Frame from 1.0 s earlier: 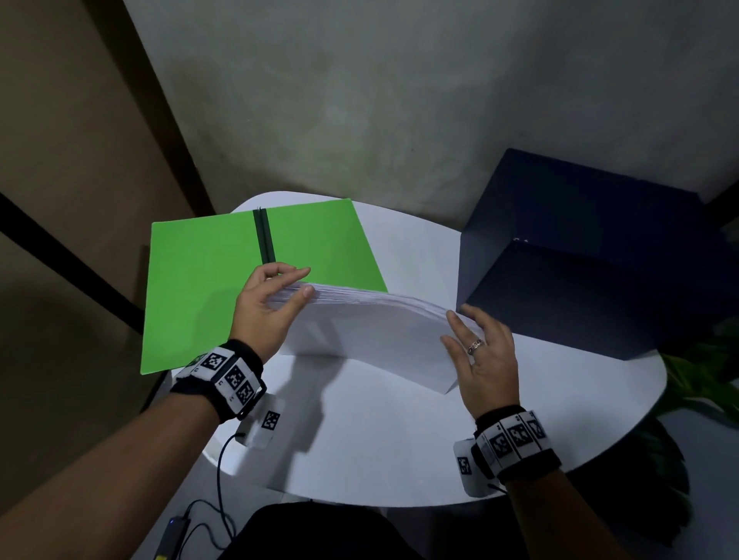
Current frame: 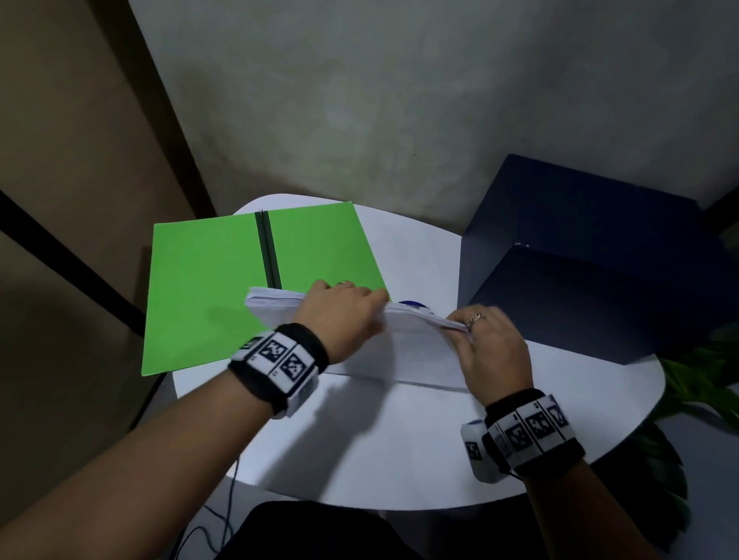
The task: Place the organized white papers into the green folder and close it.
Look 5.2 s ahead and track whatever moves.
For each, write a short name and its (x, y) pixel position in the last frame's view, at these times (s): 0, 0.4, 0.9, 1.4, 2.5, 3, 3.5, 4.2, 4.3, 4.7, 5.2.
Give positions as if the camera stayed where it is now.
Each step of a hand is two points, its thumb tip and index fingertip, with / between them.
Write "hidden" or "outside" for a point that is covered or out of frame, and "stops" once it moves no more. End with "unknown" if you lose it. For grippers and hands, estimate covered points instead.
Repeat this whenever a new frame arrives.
stack of white papers: (375, 341) (431, 276) (411, 323) (414, 317) (388, 349) (392, 345) (388, 347) (402, 275) (410, 272) (409, 332) (413, 323)
left hand: (382, 321)/(374, 299) (364, 275)/(364, 256) (374, 299)/(341, 263) (368, 260)/(357, 242) (317, 334)/(302, 311) (310, 305)/(316, 302) (333, 313)/(323, 308) (356, 285)/(346, 264) (357, 288)/(346, 269) (375, 320)/(344, 289) (324, 246)/(350, 233)
right hand: (446, 329)/(448, 325) (468, 289)/(489, 278) (438, 333)/(466, 306) (444, 321)/(466, 302) (451, 360)/(477, 349) (489, 346)/(492, 340) (447, 346)/(457, 317) (453, 304)/(462, 284) (451, 318)/(463, 301) (439, 350)/(458, 335) (448, 325)/(478, 295)

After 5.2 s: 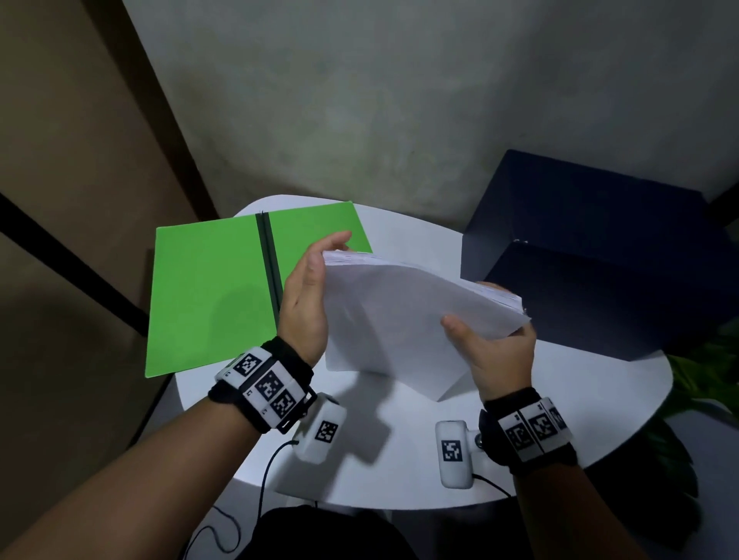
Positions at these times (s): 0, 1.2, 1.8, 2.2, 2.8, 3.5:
stack of white papers: (409, 322) (408, 323) (355, 282) (355, 318) (347, 296) (362, 352)
green folder: (268, 277) (268, 277) (268, 277) (268, 277) (261, 277) (285, 331)
left hand: (317, 246)/(344, 233) (359, 316)/(351, 290) (314, 278)/(302, 257) (316, 290)/(311, 274) (216, 310)/(150, 300) (199, 300)/(182, 275)
right hand: (445, 323)/(475, 293) (423, 347)/(442, 336) (431, 351)/(443, 333) (394, 321)/(398, 303) (373, 293)/(379, 285) (388, 341)/(400, 340)

